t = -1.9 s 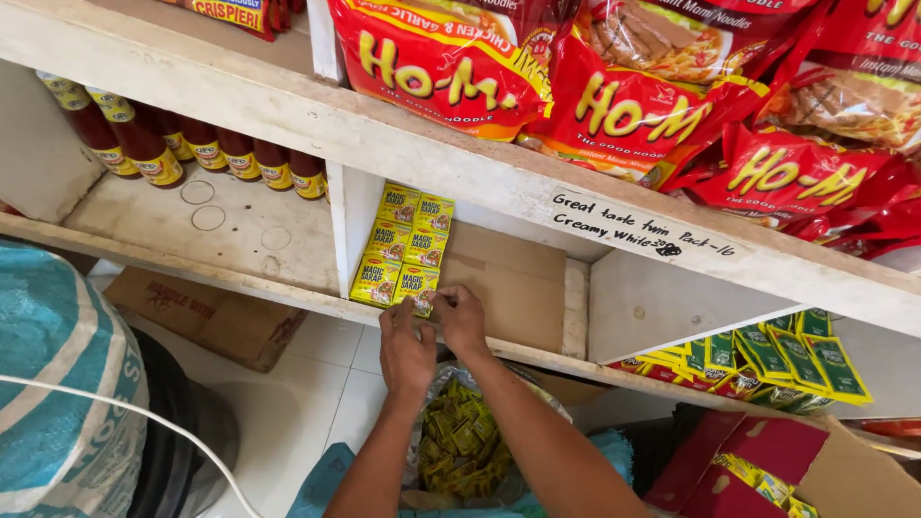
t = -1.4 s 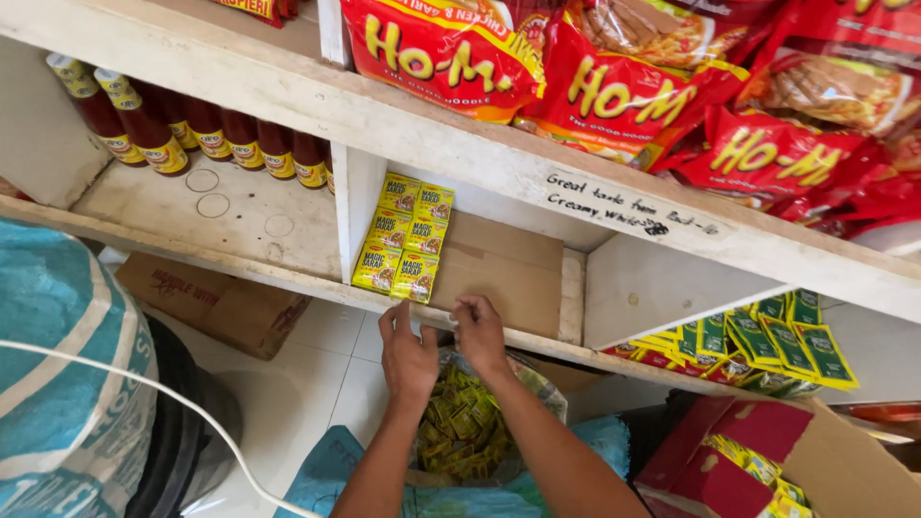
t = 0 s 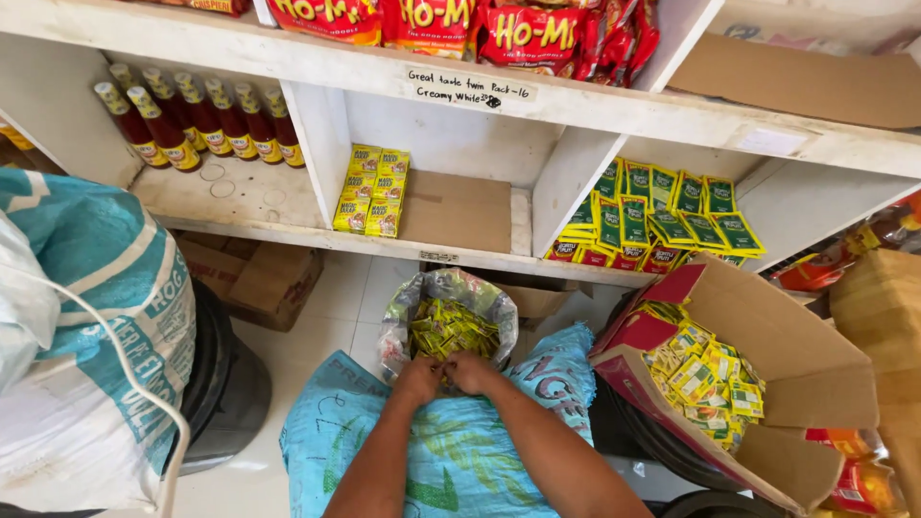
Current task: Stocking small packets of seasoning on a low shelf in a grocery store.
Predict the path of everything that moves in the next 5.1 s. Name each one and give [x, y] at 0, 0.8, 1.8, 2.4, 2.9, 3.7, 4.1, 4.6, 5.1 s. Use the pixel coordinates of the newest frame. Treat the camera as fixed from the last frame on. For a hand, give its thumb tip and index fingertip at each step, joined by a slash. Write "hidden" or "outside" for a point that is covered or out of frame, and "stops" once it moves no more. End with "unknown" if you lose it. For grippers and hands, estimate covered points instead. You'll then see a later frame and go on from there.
yellow Magic Sarap seasoning packet: hidden hidden hidden [433, 332] [437, 348] [434, 341] [425, 330] [419, 321] [392, 241]
left hand: [442, 367]/[441, 366] [427, 360]/[430, 360] [428, 371]/[429, 382] [421, 309]/[422, 322] [423, 328]/[423, 340] [416, 327]/[426, 339] [413, 329]/[414, 345] [410, 332]/[412, 326] [378, 256]/[374, 249]
right hand: [444, 370]/[445, 372] [470, 395]/[471, 394] [438, 372]/[442, 368] [431, 311]/[436, 326] [438, 329]/[441, 343] [443, 323]/[442, 339] [439, 331]/[437, 340] [430, 333]/[429, 336] [406, 250]/[404, 253]

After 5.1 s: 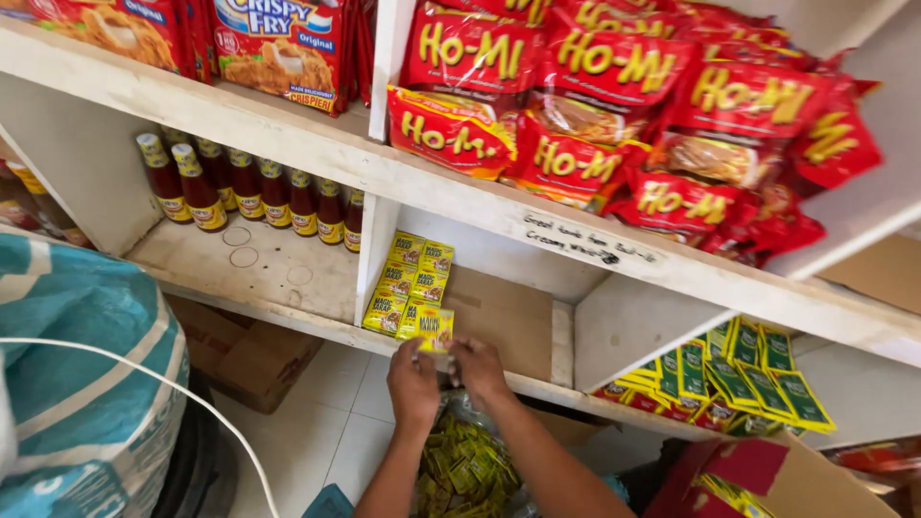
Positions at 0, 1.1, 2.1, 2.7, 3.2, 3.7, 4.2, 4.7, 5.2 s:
yellow Magic Sarap seasoning packet: [433, 329] [424, 260] [455, 284] stops
left hand: [422, 351]/[418, 340] [432, 326]/[428, 303] outside outside [466, 507]/[466, 492] [455, 494]/[454, 494] [445, 513]/[441, 517] [443, 497]/[441, 502] [450, 441]/[453, 453]
right hand: [449, 344]/[445, 345] [424, 261]/[424, 264] outside outside [472, 511]/[473, 502] [472, 517]/[470, 509] [447, 500]/[445, 475] [449, 500]/[449, 475] [458, 432]/[454, 437]

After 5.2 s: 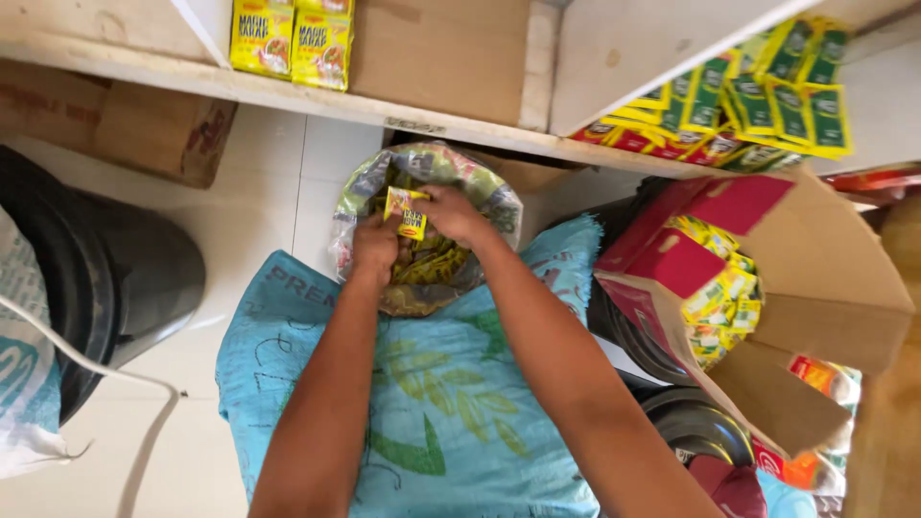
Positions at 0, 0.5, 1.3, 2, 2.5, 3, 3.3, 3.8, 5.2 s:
yellow Magic Sarap seasoning packet: [406, 213] [423, 276] [421, 274] [423, 281] [431, 262] [418, 245] [405, 238] [376, 134] [355, 4]
left hand: [400, 212]/[405, 224] [415, 262]/[416, 265] [400, 254]/[405, 251] [413, 260]/[412, 269] [413, 261]/[411, 270] [398, 252]/[401, 247] [384, 244]/[389, 239] [355, 164]/[352, 149] [360, 98]/[361, 74]
right hand: [407, 202]/[405, 207] [426, 257]/[421, 257] [424, 262]/[423, 264] [431, 243]/[427, 258] [454, 228]/[434, 238] [433, 246]/[427, 245] [423, 240]/[421, 234] [405, 145]/[403, 141] outside

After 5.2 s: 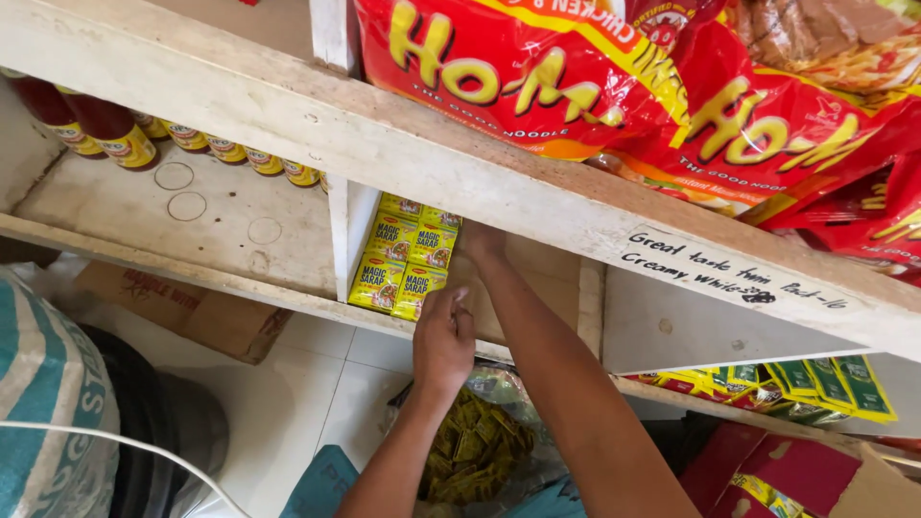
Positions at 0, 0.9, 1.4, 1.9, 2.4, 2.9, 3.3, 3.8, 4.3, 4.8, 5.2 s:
yellow Magic Sarap seasoning packet: hidden hidden hidden hidden hidden hidden [452, 456] [495, 479] [484, 509] [481, 502] [478, 509]
left hand: [460, 306]/[462, 288] [468, 482]/[463, 478] [466, 494]/[460, 484] [441, 477]/[439, 472] [441, 468]/[438, 442] [447, 465]/[448, 458] [444, 445]/[446, 440] [491, 460]/[486, 453] [469, 488]/[469, 497] [473, 483]/[470, 492] [478, 498]/[469, 491]
right hand: [466, 205]/[475, 196] [475, 483]/[473, 482] [474, 487]/[469, 480] [471, 508]/[473, 506] [465, 472]/[463, 441] [463, 452]/[463, 431] [453, 444]/[457, 442] [502, 489]/[500, 486] [489, 500]/[471, 494] [494, 481]/[483, 490] [486, 490]/[487, 499]

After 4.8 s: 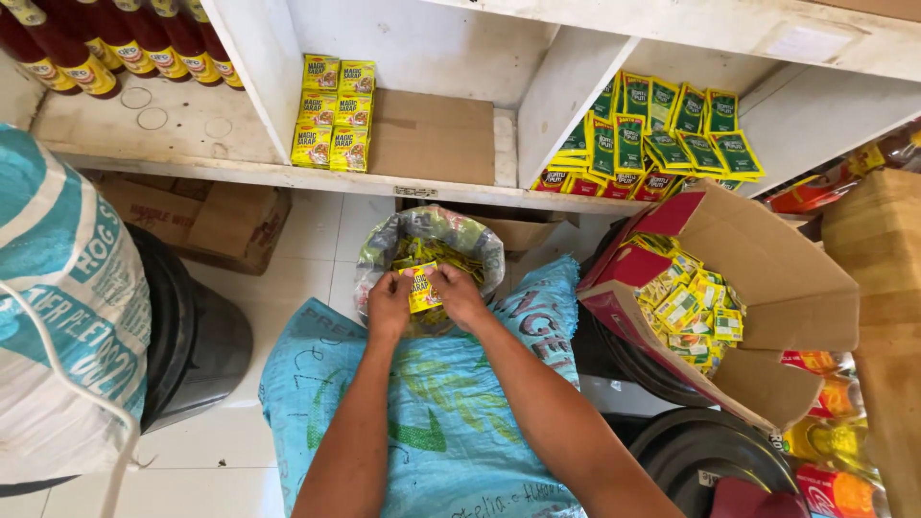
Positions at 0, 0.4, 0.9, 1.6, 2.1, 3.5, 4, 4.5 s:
yellow Magic Sarap seasoning packet: [420, 286] [417, 289] [415, 288] [415, 285] [415, 283] [391, 174] [365, 86] [359, 97]
left hand: [409, 270]/[412, 283] [411, 274]/[410, 280] [412, 272]/[413, 274] [402, 268]/[414, 273] [401, 267]/[407, 281] [375, 197]/[377, 191] [353, 111]/[353, 104] [349, 109]/[342, 88]
right hand: [426, 269]/[422, 281] [419, 272]/[426, 287] [422, 267]/[424, 283] [421, 266]/[422, 282] [425, 264]/[423, 282] [409, 197]/[409, 199] [388, 116]/[387, 116] [384, 99]/[388, 97]

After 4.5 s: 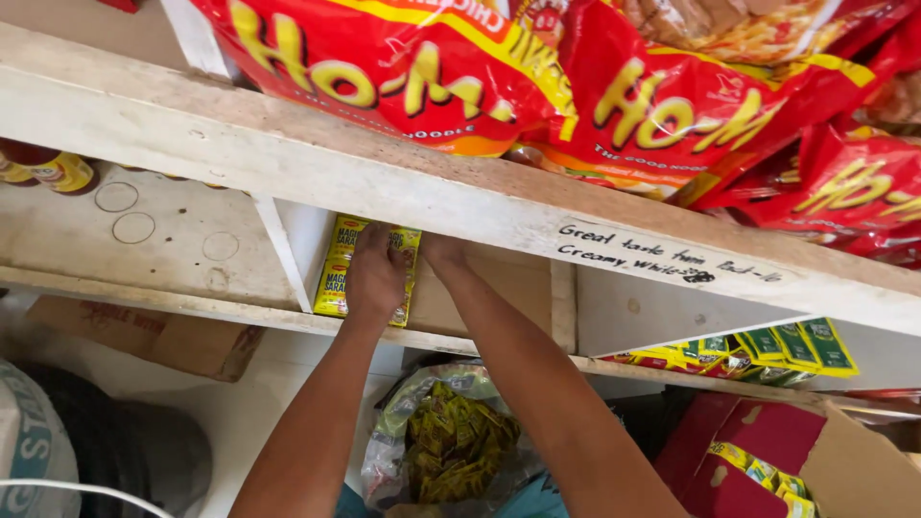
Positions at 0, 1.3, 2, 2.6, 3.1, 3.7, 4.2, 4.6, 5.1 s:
yellow Magic Sarap seasoning packet: [407, 237] outside stops
yellow Magic Sarap seasoning packet: hidden hidden hidden hidden hidden [420, 429] [476, 445] [468, 460] [455, 467]
left hand: [392, 249]/[386, 220] [466, 506]/[465, 495] [450, 485]/[447, 484] [419, 446]/[419, 443] [423, 438]/[425, 432] [399, 400]/[422, 421] [459, 458]/[466, 461] [455, 454]/[455, 456] [450, 456]/[447, 454]
right hand: [425, 212]/[428, 206] [459, 499]/[455, 486] [461, 500]/[460, 488] [441, 460]/[440, 454] [427, 452]/[433, 412] [436, 437]/[430, 426] [512, 441]/[496, 439] [475, 445]/[467, 442] [465, 443]/[463, 456]

